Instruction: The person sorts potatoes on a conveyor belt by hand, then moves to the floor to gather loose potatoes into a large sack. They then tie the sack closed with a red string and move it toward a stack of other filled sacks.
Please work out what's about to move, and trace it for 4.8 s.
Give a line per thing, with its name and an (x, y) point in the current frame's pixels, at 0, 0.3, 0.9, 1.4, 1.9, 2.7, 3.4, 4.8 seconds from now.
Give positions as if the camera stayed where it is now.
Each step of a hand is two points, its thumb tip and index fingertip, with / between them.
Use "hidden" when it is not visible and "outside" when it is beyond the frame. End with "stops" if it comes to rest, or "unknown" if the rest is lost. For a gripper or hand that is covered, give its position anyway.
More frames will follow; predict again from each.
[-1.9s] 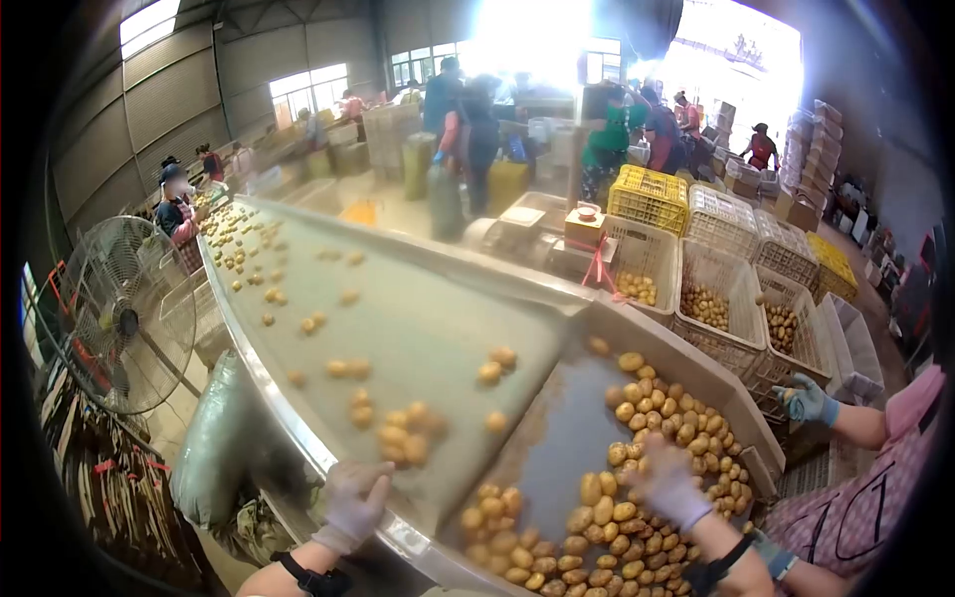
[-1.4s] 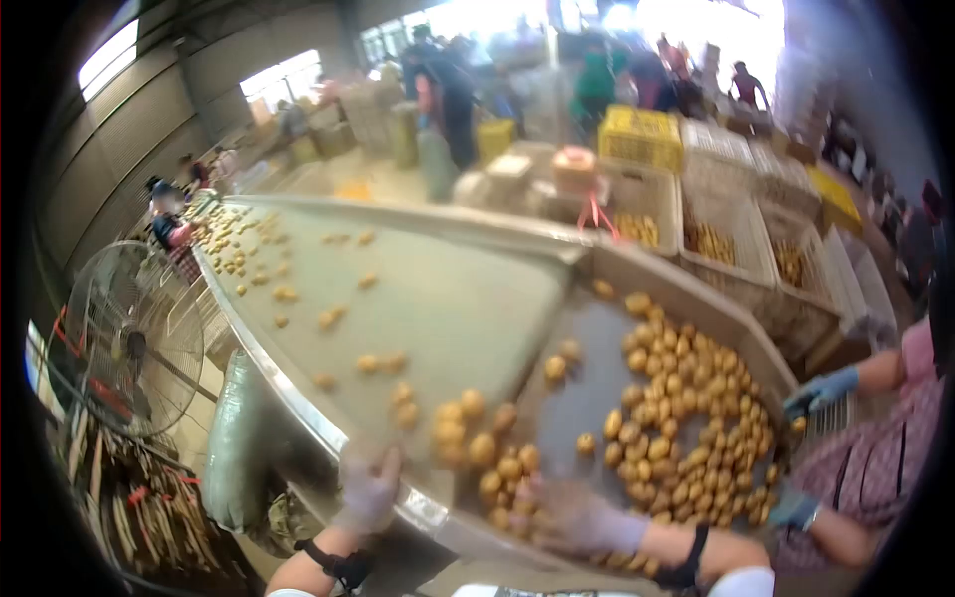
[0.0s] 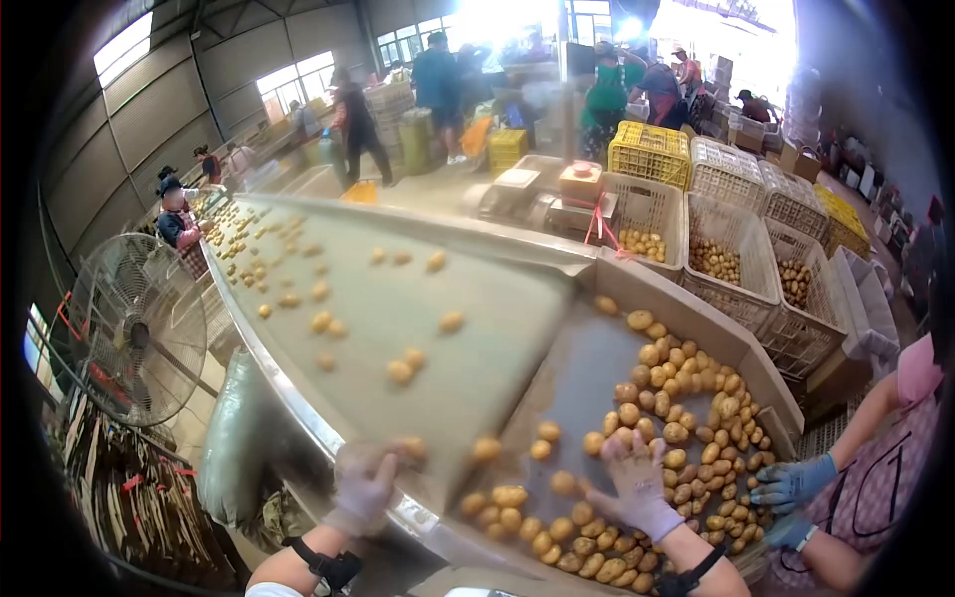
left hand: (392, 456)/(396, 452) (390, 453)/(393, 451) (376, 445)/(381, 442) (338, 423)/(347, 421) (322, 403)/(330, 399) (322, 401)/(331, 395) (309, 398)/(319, 389) (280, 358)/(286, 355)
right hand: (600, 488)/(614, 446) (694, 423)/(723, 397) (692, 429)/(720, 403) (620, 486)/(656, 449) (637, 392)/(637, 370) (623, 361)/(627, 350) (833, 270)/(826, 253) (610, 353)/(613, 353)

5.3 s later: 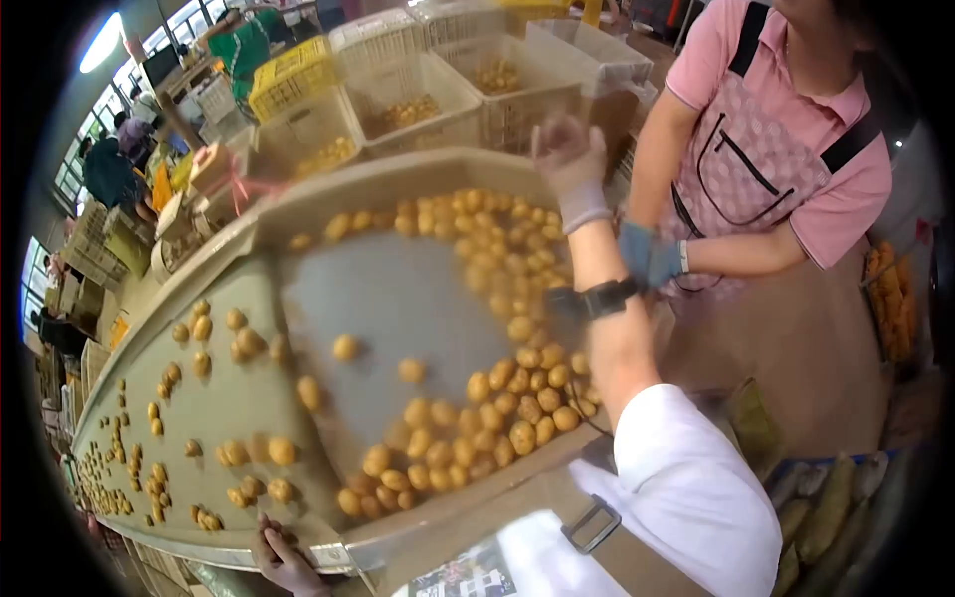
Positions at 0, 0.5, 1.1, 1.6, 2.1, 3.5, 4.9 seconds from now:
left hand: (271, 528)/(274, 523) (255, 533)/(241, 523) (229, 545)/(226, 530) (226, 551)/(222, 538) (217, 557)/(216, 544) (188, 566)/(183, 551) (159, 564)/(156, 556)
right hand: (592, 128)/(572, 125) (542, 218)/(535, 209) (529, 242)/(511, 230) (390, 462)/(354, 435) (422, 263)/(430, 218) (314, 330)/(337, 273) (284, 497)/(261, 448)

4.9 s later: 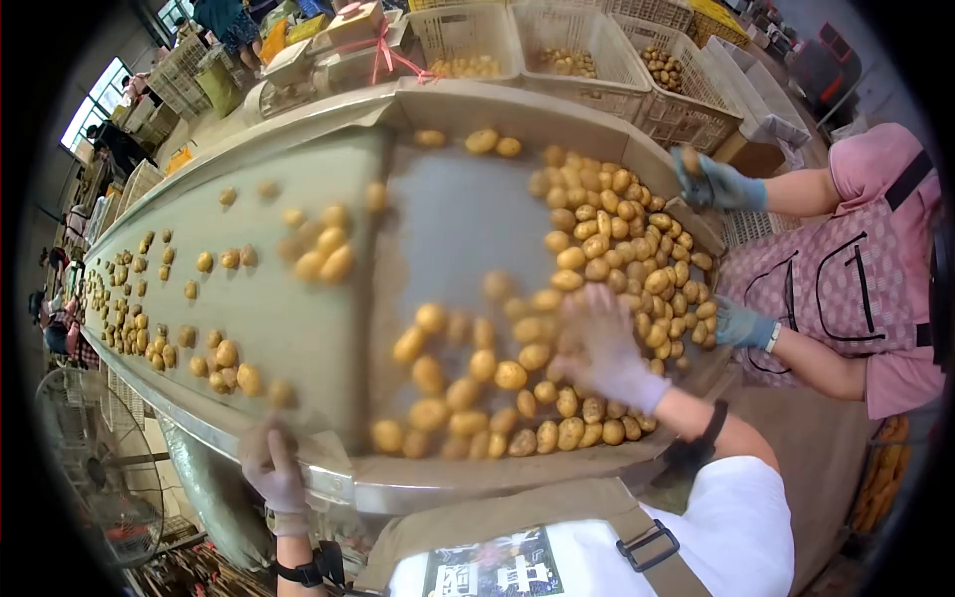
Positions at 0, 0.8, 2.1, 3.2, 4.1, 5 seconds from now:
left hand: (275, 433)/(274, 420) (229, 429)/(231, 415) (161, 398)/(166, 391) (128, 380)/(132, 370) (117, 380)/(118, 367) (131, 392)/(148, 376)
right hand: (552, 377)/(545, 327) (516, 238)/(517, 220) (355, 287)/(357, 263) (221, 247)/(221, 226) outside (175, 214)/(174, 187)

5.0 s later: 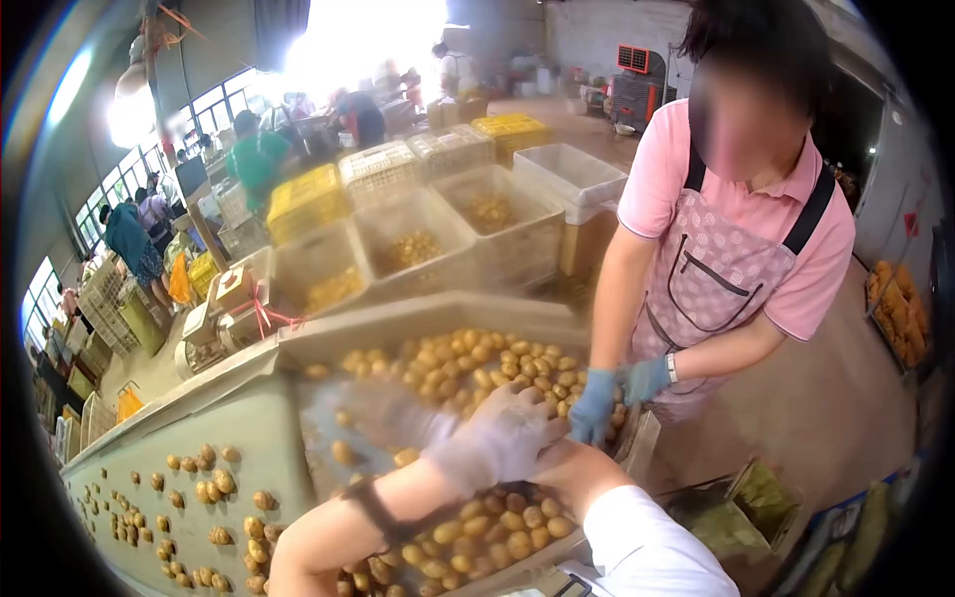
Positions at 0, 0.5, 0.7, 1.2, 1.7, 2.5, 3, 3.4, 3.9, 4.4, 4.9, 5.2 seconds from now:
yellow-green woven sack of potatoes with red drawstring: hidden hidden hidden hidden hidden hidden hidden hidden (634, 418) (600, 408) (591, 468) (661, 510)
left hand: (557, 445)/(560, 433) (300, 561)/(291, 542) outside outside/(275, 589) outside outside outside outside outside/(603, 583) (642, 486)/(624, 483) (685, 496)/(677, 500) (764, 476)/(754, 484)
right hand: (375, 418)/(359, 399) (458, 487)/(440, 456) (455, 539)/(411, 513) (425, 530)/(400, 498) (398, 519)/(381, 502) (355, 465)/(342, 449) (457, 212)/(459, 172) (699, 420)/(701, 406) (665, 451)/(663, 432) (639, 447)/(636, 448) (690, 487)/(685, 489) (760, 475)/(753, 474)

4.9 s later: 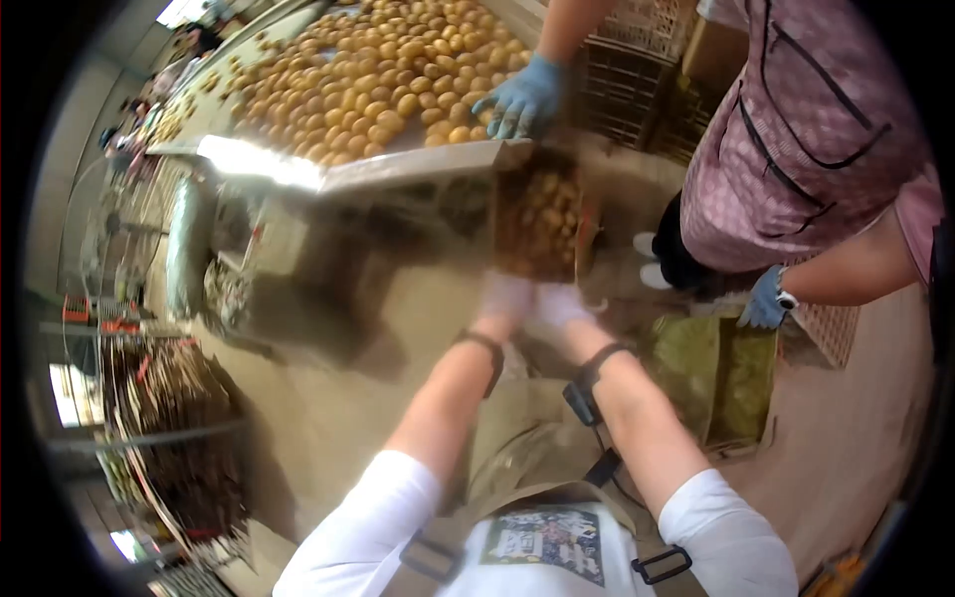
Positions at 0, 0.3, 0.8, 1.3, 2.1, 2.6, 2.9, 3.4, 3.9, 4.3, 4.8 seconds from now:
yellow-green woven sack of potatoes with red drawstring: (537, 218) (534, 315) (497, 352) (497, 352) (524, 334) (555, 313) (566, 327) (588, 412) (591, 494) (571, 484) (573, 492)
metal sack-holder frame with wooden prongs: hidden hidden (562, 257) (500, 279) (562, 258) (585, 231) (571, 252) (559, 310) (562, 398) (571, 380) (572, 391)
left hand: (526, 297)/(522, 293) (595, 414)/(585, 406) (584, 429)/(579, 426) (520, 402)/(501, 389) (478, 393)/(481, 388) (526, 381)/(526, 373) (528, 401)/(534, 391) (550, 491)/(552, 488) (573, 557)/(578, 548) (541, 538)/(552, 526) (549, 549)/(558, 545)
right hand: (539, 298)/(541, 299) (595, 405)/(599, 399) (583, 433)/(588, 424) (629, 349)/(635, 341) (627, 319)/(618, 301) (584, 365)/(596, 350) (619, 366)/(618, 356) (663, 436)/(657, 421) (658, 500)/(652, 494) (718, 425)/(701, 398) (654, 439)/(652, 427)

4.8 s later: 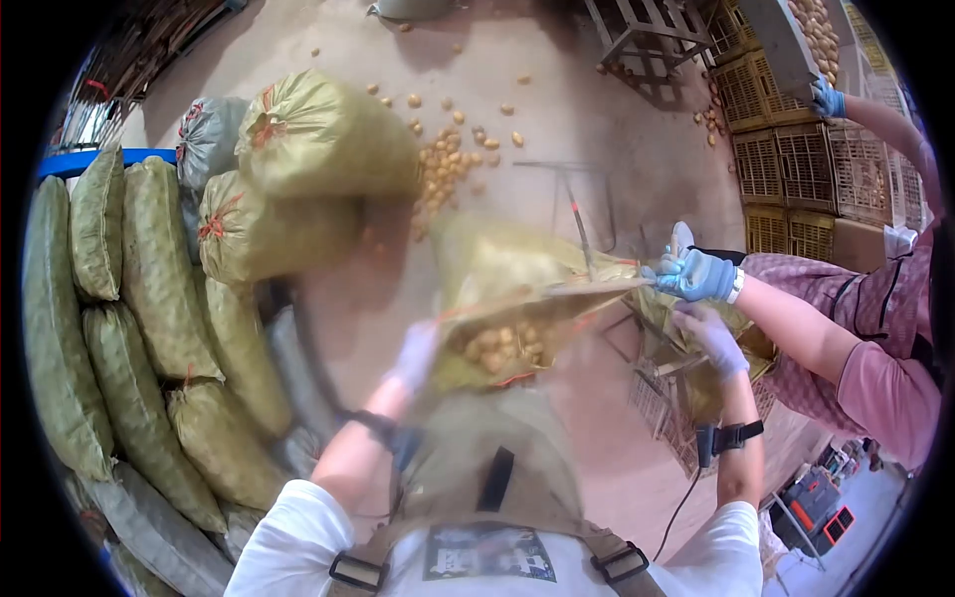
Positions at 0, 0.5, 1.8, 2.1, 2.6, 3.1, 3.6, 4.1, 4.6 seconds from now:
yellow-green woven sack of potatoes with red drawstring: (515, 298) (510, 285) (500, 284) (498, 291) (513, 262) (505, 301) (462, 358) (363, 393) (306, 341)
metal sack-holder frame with wooden prongs: (580, 227) (577, 226) (576, 157) stops
left hand: (442, 332)/(449, 337) (452, 324)/(457, 324) (431, 342)/(433, 342) (399, 332)/(399, 332) (429, 276)/(439, 269) (422, 353)/(441, 347) (380, 442)/(384, 426) (307, 478)/(303, 466) (267, 410)/(271, 397)
right hand: (678, 319)/(671, 312) (642, 209)/(642, 220) (530, 297)/(571, 287) (550, 330)/(578, 320) (554, 293)/(594, 281) (585, 334)/(578, 321) (542, 362)/(532, 349) (405, 388)/(397, 379) (324, 300)/(316, 292)

